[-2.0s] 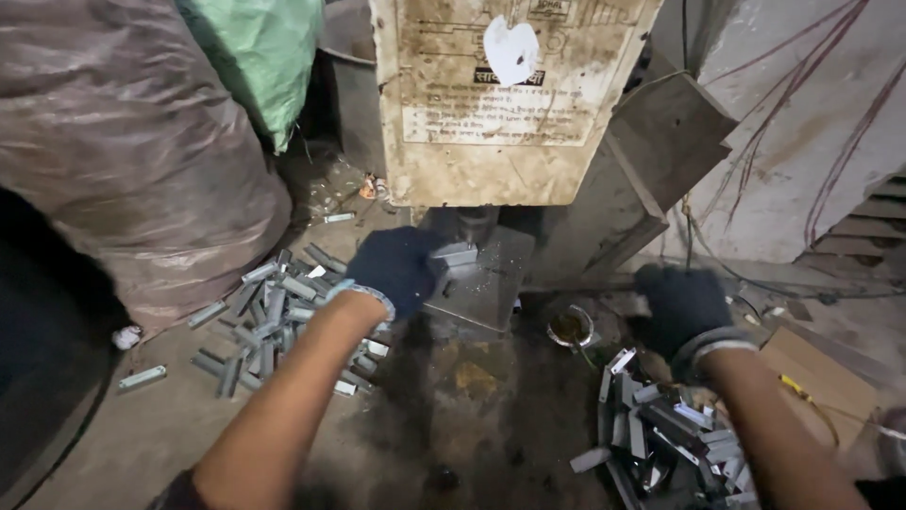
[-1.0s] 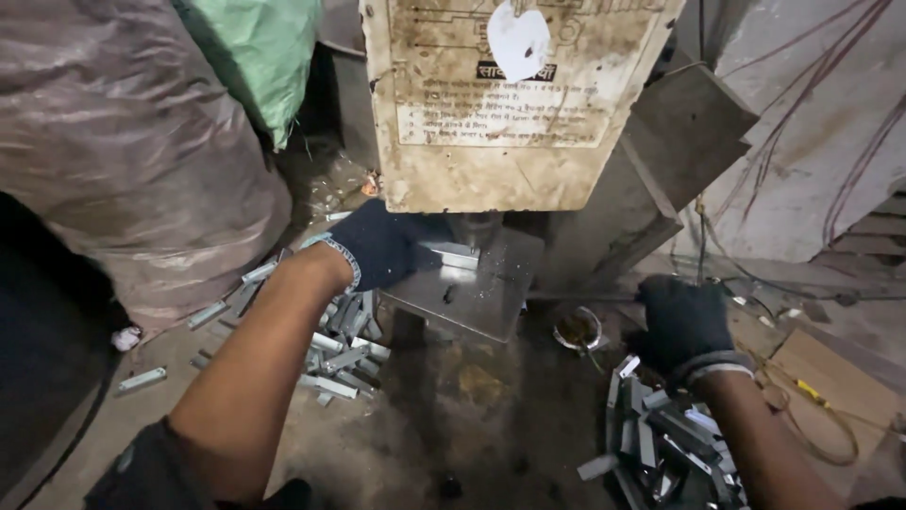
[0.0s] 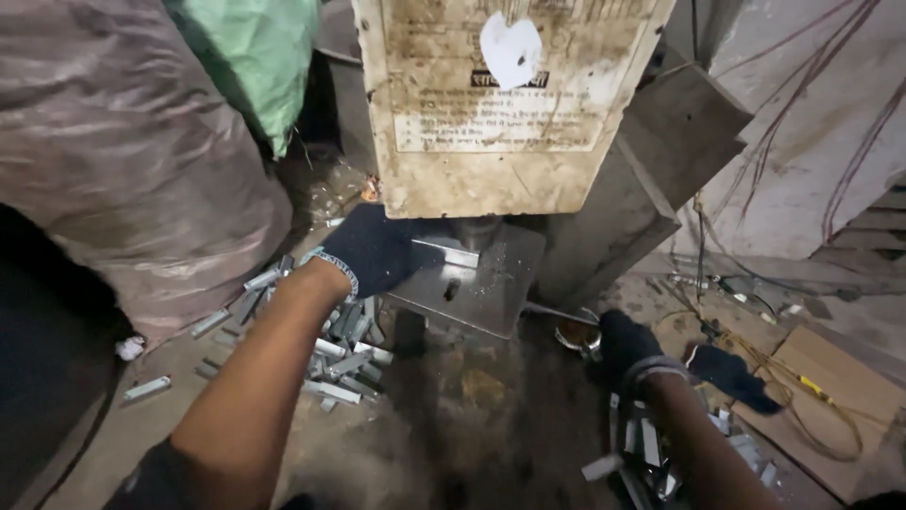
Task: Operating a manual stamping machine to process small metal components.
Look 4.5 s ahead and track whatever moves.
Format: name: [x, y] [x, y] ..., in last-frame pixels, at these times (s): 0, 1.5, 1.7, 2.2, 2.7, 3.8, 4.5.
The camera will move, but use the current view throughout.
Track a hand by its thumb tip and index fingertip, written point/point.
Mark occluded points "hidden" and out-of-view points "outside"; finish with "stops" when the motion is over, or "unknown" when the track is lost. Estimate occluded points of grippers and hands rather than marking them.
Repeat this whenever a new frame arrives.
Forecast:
long metal press lever: [578, 317] [634, 278] [623, 293] [603, 307] [581, 320] [642, 275] [635, 283]
small silver metal channel piece: [447, 252] [457, 263] [457, 265] [449, 255] [453, 264] [463, 273] [478, 280]
left hand: [429, 252]/[446, 230] [469, 268]/[459, 228] [471, 273]/[456, 228] [456, 273]/[442, 235] [465, 272]/[440, 254] [464, 285]/[459, 271] [464, 283]/[461, 280]
right hand: [591, 352]/[605, 324] [647, 311]/[662, 281] [639, 328]/[651, 294] [611, 345]/[627, 317] [585, 356]/[601, 332] [651, 304]/[670, 271] [644, 311]/[660, 279]

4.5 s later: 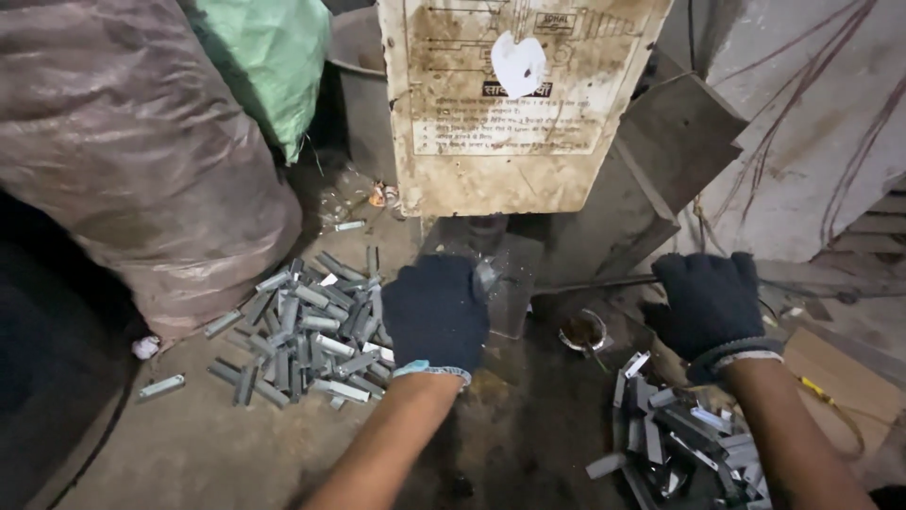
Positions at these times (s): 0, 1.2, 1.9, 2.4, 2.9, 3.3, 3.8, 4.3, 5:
long metal press lever: [634, 282] [615, 302] [588, 316] [631, 293] [641, 267] stops
small silver metal channel piece: [483, 278] [476, 270] [460, 256] [458, 261] [459, 258] [461, 257] [483, 264] [464, 254] [469, 258]
left hand: [469, 280]/[466, 277] [484, 289]/[460, 281] [441, 253]/[444, 240] [438, 262]/[450, 247] [447, 262]/[444, 244] [445, 264]/[449, 246] [481, 285]/[471, 272] [446, 256]/[442, 244] [449, 263]/[457, 251]
right hand: [644, 310]/[659, 279] [628, 340]/[639, 303] [593, 360]/[616, 329] [653, 314]/[655, 294] [712, 392]/[724, 373] [757, 422]/[768, 407] [776, 461]/[786, 447] [796, 451]/[805, 437] [688, 391]/[697, 377]

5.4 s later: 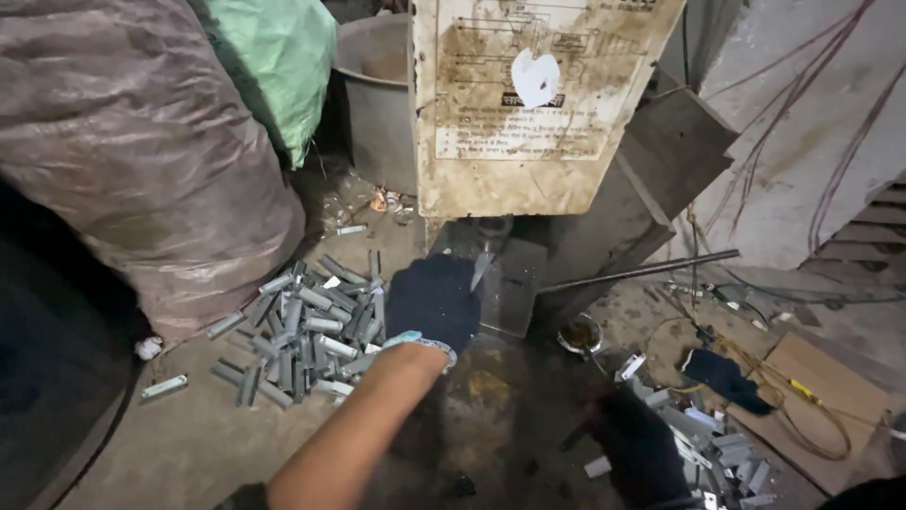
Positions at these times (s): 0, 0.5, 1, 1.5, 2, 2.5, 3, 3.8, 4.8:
long metal press lever: [640, 272] [640, 272] [640, 272] [640, 272] [627, 280] [597, 317] [575, 324] [631, 280] [627, 285]
small silver metal channel piece: [481, 269] [454, 349] hidden hidden hidden hidden hidden hidden hidden
small silver metal channel piece: [576, 435] [581, 440] [547, 428] [487, 331] [471, 274] [462, 272] [468, 273] [468, 271] [469, 283]
left hand: [472, 292]/[466, 278] [448, 364]/[454, 325] [374, 399]/[370, 373] [484, 352]/[474, 324] [460, 290]/[458, 267] [454, 279]/[445, 248] [455, 283]/[448, 263] [466, 289]/[455, 269] [470, 293]/[464, 279]
right hand: [595, 410]/[590, 404] [584, 432]/[584, 430] outside/[547, 490] [533, 353]/[535, 320] [617, 313]/[639, 269] [597, 357]/[613, 322] [567, 363]/[586, 332] [624, 311]/[639, 286] [617, 320]/[628, 285]

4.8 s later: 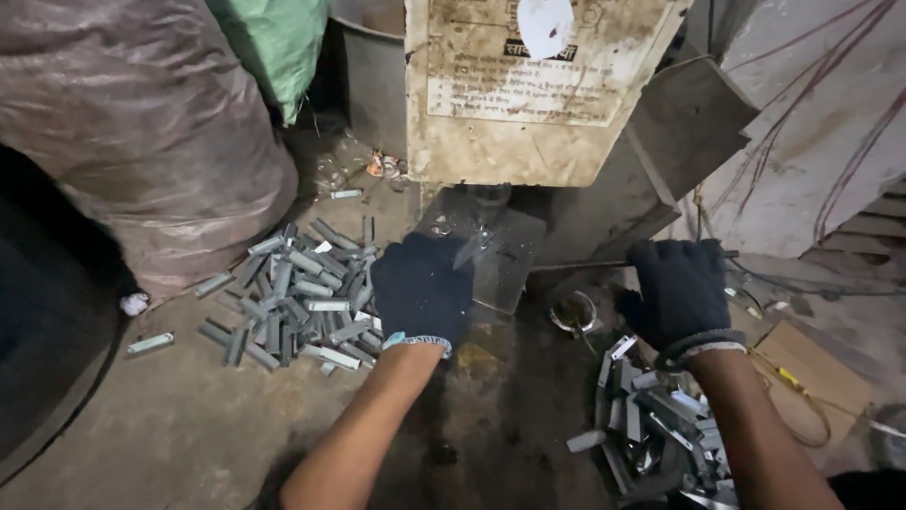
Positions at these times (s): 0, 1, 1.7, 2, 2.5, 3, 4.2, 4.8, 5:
long metal press lever: [633, 262] [602, 278] [571, 298] [637, 257] [635, 249] [637, 254] [592, 288] [573, 292] [635, 260]
small silver metal channel piece: [467, 251] [462, 226] [459, 228] [456, 226] [454, 227] [351, 231] [464, 234] [467, 227] [467, 225]
left hand: [468, 261]/[462, 246] [442, 230]/[429, 210] [444, 227]/[438, 203] [441, 230]/[435, 212] [455, 237]/[431, 223] [411, 223]/[401, 223] [454, 224]/[453, 209] [440, 228]/[460, 204] [452, 222]/[458, 203]
right hand: [620, 297]/[634, 262] [593, 318]/[609, 284] [565, 337]/[575, 312] [624, 283]/[637, 261] [626, 287]/[639, 257] [622, 288]/[636, 259] [583, 327]/[599, 299] [578, 334]/[587, 306] [621, 295]/[632, 263]

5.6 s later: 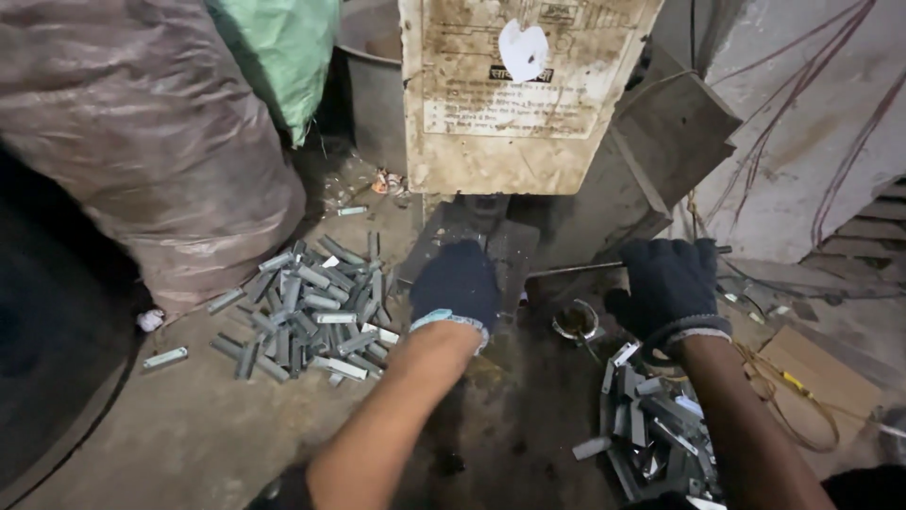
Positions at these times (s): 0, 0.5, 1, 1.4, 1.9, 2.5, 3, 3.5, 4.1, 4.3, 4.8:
long metal press lever: [626, 264] [622, 265] [596, 289] [578, 298] [594, 293] [628, 253] stops
small silver metal channel piece: [466, 245] [469, 252] [468, 244] [474, 237] [461, 239] [463, 245] [424, 288] [317, 313] stops
small silver metal channel piece: hidden hidden hidden hidden hidden hidden hidden hidden [451, 277] [444, 252] [463, 252]
left hand: [478, 266]/[475, 259] [460, 267]/[460, 252] [459, 261]/[455, 241] [459, 264]/[457, 243] [455, 256]/[460, 225] [469, 263]/[459, 244] [436, 320]/[431, 299] [380, 365]/[364, 339] [443, 297]/[451, 262] [433, 265]/[437, 243] [458, 252]/[453, 242]
right hand: [611, 297]/[624, 264] [606, 298]/[625, 267] [593, 330]/[612, 308] [572, 336]/[592, 317] [606, 320]/[609, 293] [657, 403]/[662, 386] [634, 448]/[638, 433] [577, 412]/[579, 399] [556, 317]/[553, 312] [578, 307]/[570, 302] [617, 303]/[634, 261]

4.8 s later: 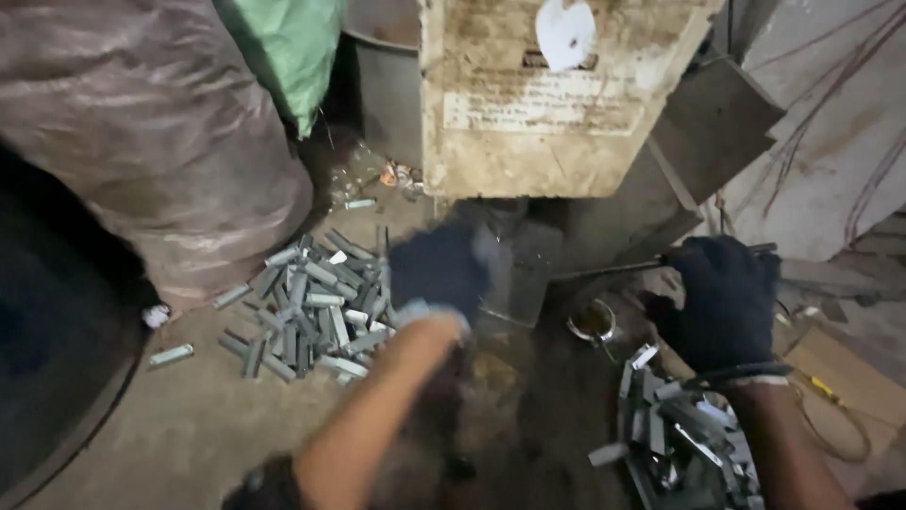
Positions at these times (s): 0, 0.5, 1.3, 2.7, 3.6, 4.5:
long metal press lever: [662, 262] [662, 267] [652, 271] [668, 259] [658, 267] [625, 292]
left hand: [480, 249]/[474, 238] [490, 283]/[471, 261] [495, 278]/[477, 263] [456, 233]/[457, 219] [468, 271]/[467, 246] [475, 264]/[470, 242]
right hand: [648, 307]/[668, 264] [644, 302]/[659, 268] [642, 307]/[659, 262] [652, 287]/[672, 267] [645, 298]/[662, 269] [623, 333]/[634, 294]

